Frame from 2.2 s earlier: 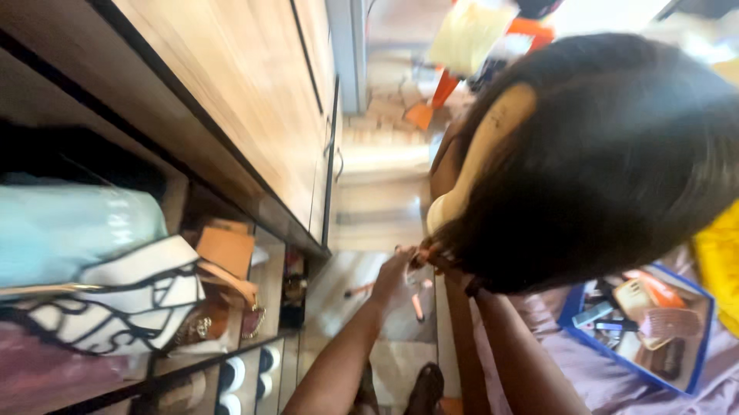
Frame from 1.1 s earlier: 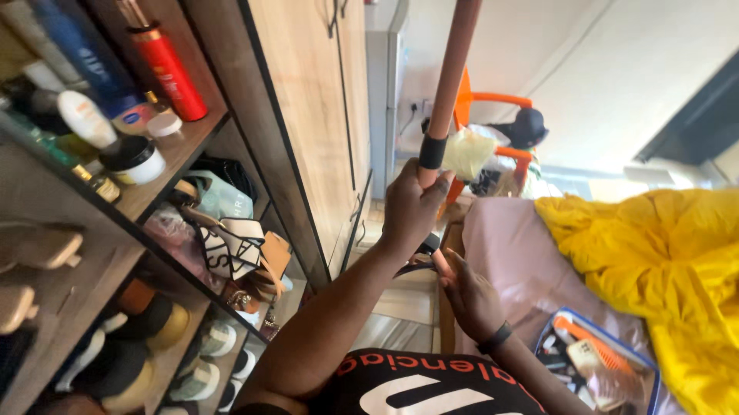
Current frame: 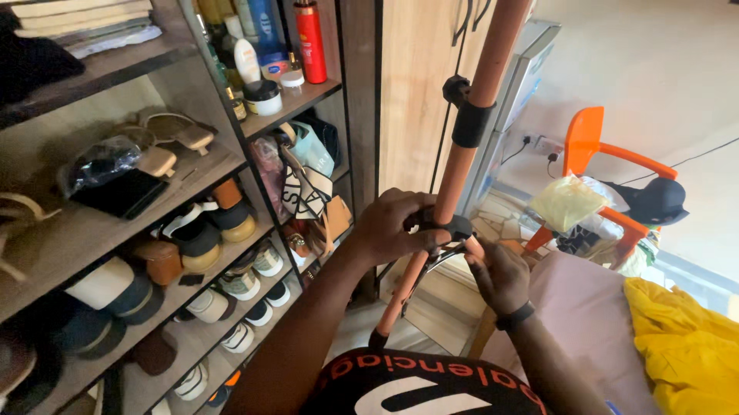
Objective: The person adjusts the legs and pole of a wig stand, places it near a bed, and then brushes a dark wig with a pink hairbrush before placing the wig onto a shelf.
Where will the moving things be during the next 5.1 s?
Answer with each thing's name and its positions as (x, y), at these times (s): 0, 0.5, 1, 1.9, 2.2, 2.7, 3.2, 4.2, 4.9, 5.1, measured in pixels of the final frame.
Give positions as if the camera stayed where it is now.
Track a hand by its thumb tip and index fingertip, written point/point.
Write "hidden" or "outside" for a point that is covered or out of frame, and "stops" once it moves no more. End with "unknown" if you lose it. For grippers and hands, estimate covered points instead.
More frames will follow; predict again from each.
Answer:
orange tripod wig stand: (448, 202) (429, 192) (379, 183) (205, 229) (196, 226) (251, 252) (293, 266) (414, 270) (546, 265) (580, 297)
dark bob wig on mannequin head: hidden hidden hidden hidden hidden hidden hidden (444, 193) (631, 186) (697, 229)
left hand: (447, 241)/(440, 207) (430, 233)/(423, 215) (385, 220)/(374, 208) (214, 333)/(194, 292) (205, 307)/(192, 297) (248, 281)/(188, 223) (295, 257)/(289, 247) (430, 267)/(425, 266) (557, 264)/(560, 259) (597, 300)/(601, 294)
right hand: (468, 258)/(478, 239) (454, 243)/(460, 222) (378, 326)/(397, 257) (278, 360)/(280, 296) (284, 339)/(275, 287) (321, 325)/(313, 287) (336, 347)/(340, 320) (404, 335)/(423, 301) (498, 305)/(527, 293) (520, 331)/(558, 326)

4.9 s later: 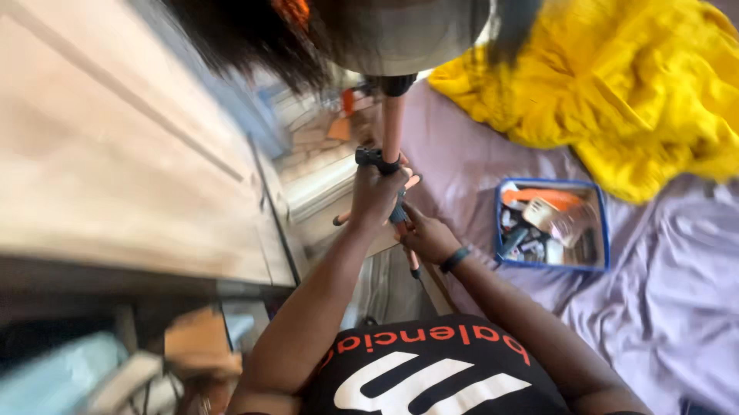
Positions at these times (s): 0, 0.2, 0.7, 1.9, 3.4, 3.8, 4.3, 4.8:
orange tripod wig stand: (390, 167) (434, 157) (550, 186) (639, 349) (709, 344) (711, 352) stops
dark bob wig on mannequin head: (369, 29) (448, 13) (635, 9) outside outside outside stops
left hand: (405, 171)/(401, 164) (453, 162)/(450, 152) (568, 193)/(573, 183) (641, 367)/(648, 364) (663, 365)/(689, 334) outside (466, 396)/(489, 405) (461, 395)/(479, 403)
right hand: (399, 237)/(401, 199) (430, 231)/(442, 194) (503, 245)/(536, 228) (547, 342)/(591, 363) (620, 369)/(659, 391) outside (454, 394)/(462, 408) (451, 371)/(453, 381)

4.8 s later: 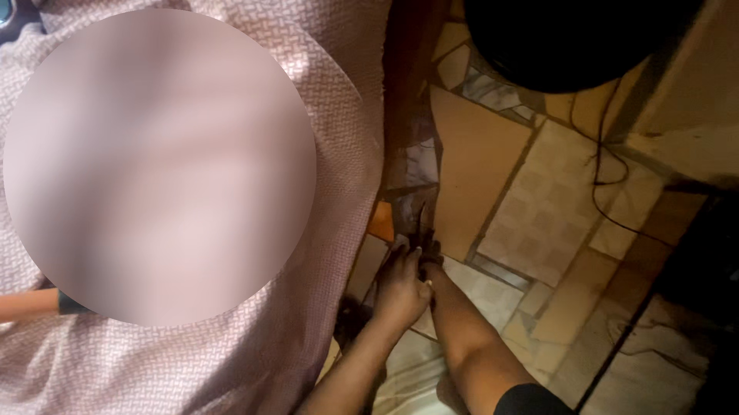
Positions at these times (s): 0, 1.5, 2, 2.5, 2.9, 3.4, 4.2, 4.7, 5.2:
orange tripod wig stand: (29, 304) (29, 304) (29, 304) (29, 304) (16, 221) outside hidden hidden outside
long metal hair clip: (420, 221) outside hidden hidden outside hidden hidden hidden hidden
left hand: (426, 285)/(413, 249) outside unknown

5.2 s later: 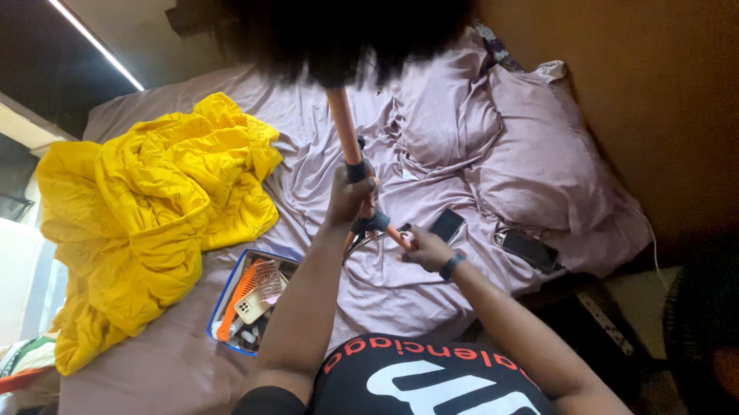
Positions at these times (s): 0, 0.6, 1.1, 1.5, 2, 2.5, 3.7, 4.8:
orange tripod wig stand: (359, 184) (427, 163) (519, 189) (650, 315) outside hidden hidden hidden
left hand: (375, 180)/(371, 182) (403, 219)/(387, 184) (413, 265)/(398, 251) (488, 357)/(476, 334) outside outside unknown
right hand: (398, 256)/(404, 239) (443, 263)/(453, 261) (475, 313)/(490, 311) outside outside unknown

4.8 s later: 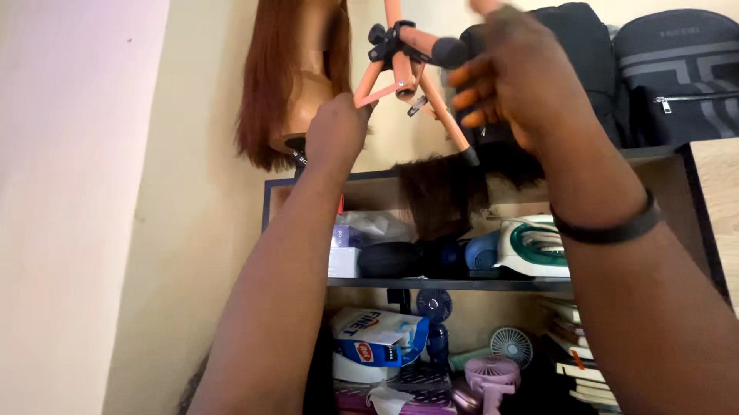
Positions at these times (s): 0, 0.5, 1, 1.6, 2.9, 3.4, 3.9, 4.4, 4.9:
orange tripod wig stand: (398, 40) (394, 63) (390, 63) (388, 84) (379, 54) outside hidden hidden hidden
left hand: (373, 101)/(354, 112) (370, 85)/(353, 92) (371, 97)/(356, 102) (364, 124)/(355, 125) (305, 67)/(279, 68) (141, 58)/(35, 42) unknown
right hand: (492, 12)/(466, 27) (413, 46)/(424, 52) (422, 57)/(435, 55) (437, 100)/(437, 92) (463, 68)/(462, 68) (434, 149)/(429, 112) unknown

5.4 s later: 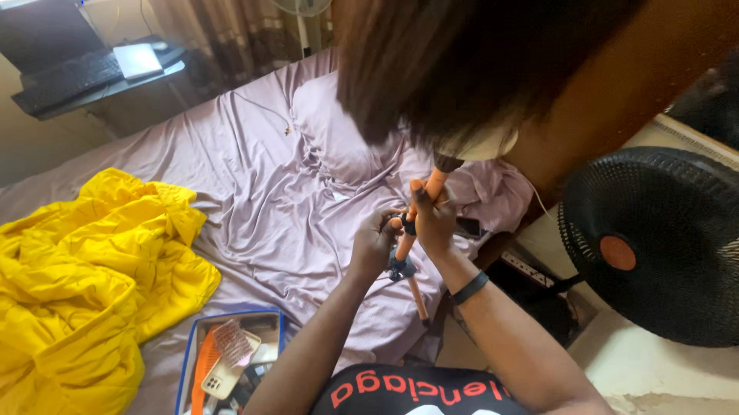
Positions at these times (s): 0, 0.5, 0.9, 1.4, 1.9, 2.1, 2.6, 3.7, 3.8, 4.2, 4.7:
orange tripod wig stand: (406, 236) (371, 250) (364, 265) (344, 282) (332, 275) (333, 279) (332, 273) (334, 273) (333, 274) (334, 277) (338, 288)
dark bob wig on mannequin head: (473, 63) (452, 107) (418, 135) (407, 155) (361, 152) (371, 154) (371, 149) (376, 149) (373, 153) (374, 154) (351, 180)
left hand: (398, 219)/(400, 211) (362, 230)/(366, 231) (358, 255)/(356, 254) (344, 275)/(344, 265) (320, 260)/(321, 260) (323, 268)/(321, 261) (321, 259)/(325, 256) (325, 256)/(331, 265) (325, 254)/(328, 266) (321, 259)/(325, 260) (320, 259)/(323, 258)
right hand: (416, 185)/(416, 196) (378, 207)/(381, 206) (372, 234)/(373, 229) (353, 243)/(351, 231) (338, 247)/(337, 238) (341, 244)/(341, 230) (344, 244)/(337, 233) (335, 245)/(337, 234) (336, 246)/(343, 227) (339, 241)/(336, 233) (333, 256)/(336, 242)

